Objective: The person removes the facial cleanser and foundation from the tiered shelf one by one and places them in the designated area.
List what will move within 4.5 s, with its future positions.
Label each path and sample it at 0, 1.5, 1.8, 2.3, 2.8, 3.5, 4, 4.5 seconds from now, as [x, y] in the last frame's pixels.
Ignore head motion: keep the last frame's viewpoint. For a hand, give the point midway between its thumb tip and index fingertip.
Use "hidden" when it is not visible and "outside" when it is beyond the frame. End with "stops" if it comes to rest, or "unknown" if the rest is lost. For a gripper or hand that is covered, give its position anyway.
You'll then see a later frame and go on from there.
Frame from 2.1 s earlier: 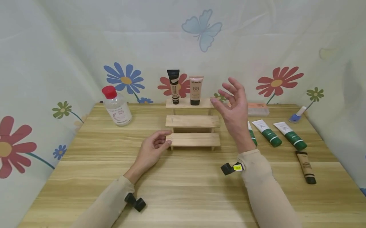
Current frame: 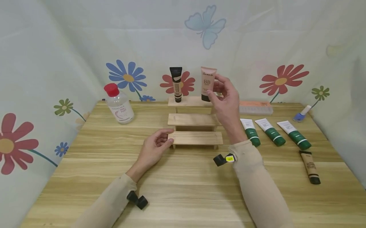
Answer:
pink BB cream tube: [208, 84] [274, 101] [286, 109] [292, 133] [293, 153] [285, 160] stops
right hand: [205, 84] [269, 101] [282, 108] [286, 131] [288, 150] [282, 155] [282, 155] [289, 152]

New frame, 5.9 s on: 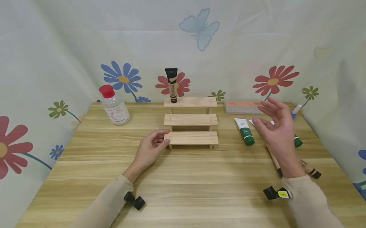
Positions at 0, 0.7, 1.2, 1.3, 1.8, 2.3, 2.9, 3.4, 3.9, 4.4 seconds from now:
slim black and beige foundation tube: [172, 85] [172, 85] [172, 85] [172, 85] [172, 85] [172, 85] [177, 85] [195, 83] [218, 92] [239, 103]
right hand: [254, 109] [216, 89] [197, 86] [193, 86] [176, 86] [169, 86] [172, 86] [191, 84] [214, 92] [235, 103]

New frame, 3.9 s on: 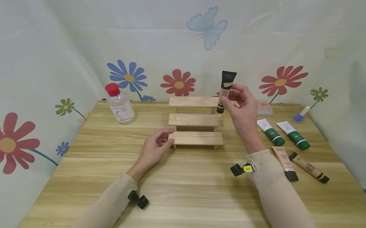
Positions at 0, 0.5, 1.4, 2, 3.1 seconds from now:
slim black and beige foundation tube: [225, 92] [246, 104] [265, 120] [267, 146] [260, 165]
right hand: [221, 92] [241, 103] [259, 120] [264, 140] [254, 156]

